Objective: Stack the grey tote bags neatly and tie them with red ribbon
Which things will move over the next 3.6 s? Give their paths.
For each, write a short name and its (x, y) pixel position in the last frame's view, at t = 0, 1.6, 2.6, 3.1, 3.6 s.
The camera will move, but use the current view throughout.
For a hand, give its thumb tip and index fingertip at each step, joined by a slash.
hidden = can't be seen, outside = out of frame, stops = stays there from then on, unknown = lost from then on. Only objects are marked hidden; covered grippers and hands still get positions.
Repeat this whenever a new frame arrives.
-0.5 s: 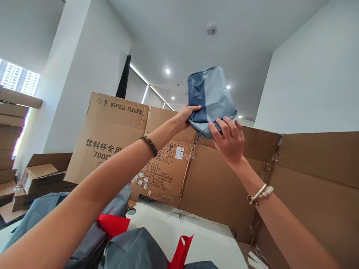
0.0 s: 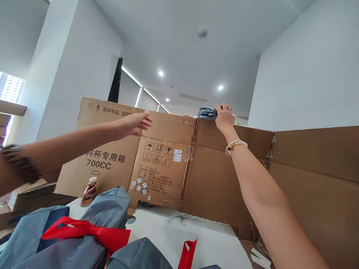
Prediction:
ribbon-tied bundle of grey bags: (147, 259) outside outside stops
left hand: (153, 112)/(153, 124) outside unknown
right hand: (220, 115)/(213, 110) outside unknown

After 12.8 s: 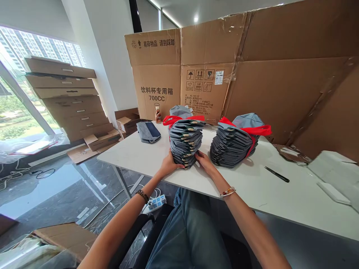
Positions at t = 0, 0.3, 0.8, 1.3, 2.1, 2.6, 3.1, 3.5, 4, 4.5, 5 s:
left hand: (184, 166)/(170, 146) (185, 166)/(173, 147) (185, 164)/(170, 145) (184, 163)/(174, 144) (183, 162)/(176, 145) (184, 160)/(179, 151) (187, 158)/(171, 140) (188, 156)/(172, 139) (188, 153)/(175, 141) (188, 154)/(173, 141) (188, 150)/(177, 143)

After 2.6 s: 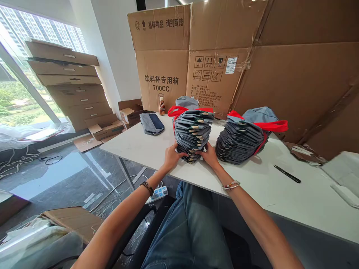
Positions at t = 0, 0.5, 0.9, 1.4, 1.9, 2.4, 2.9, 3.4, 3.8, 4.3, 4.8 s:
left hand: (187, 154)/(183, 144) (191, 151)/(175, 132) (192, 150)/(176, 132) (192, 146)/(179, 134) (192, 147)/(177, 133) (192, 144)/(181, 135) (192, 142)/(184, 136) (188, 144)/(177, 138) (188, 144)/(189, 143) (188, 143)/(188, 144) (189, 145)/(189, 149)

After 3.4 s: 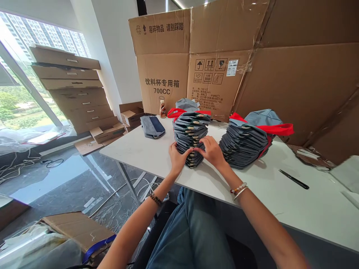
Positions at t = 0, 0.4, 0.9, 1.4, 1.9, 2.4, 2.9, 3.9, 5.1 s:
left hand: (190, 148)/(178, 142) (190, 149)/(191, 147) (190, 147)/(190, 148) (191, 150)/(191, 153) (193, 153)/(193, 157) (194, 154)/(194, 151) (192, 152)/(190, 151) (194, 155)/(194, 150) (195, 156)/(195, 152)
right hand: (194, 148)/(199, 145) (195, 143)/(194, 145) (196, 141)/(195, 142) (195, 144)/(196, 146) (195, 146)/(196, 148) (195, 147)/(194, 149) (196, 147)/(195, 148) (197, 144)/(198, 143) (202, 147)/(202, 145)

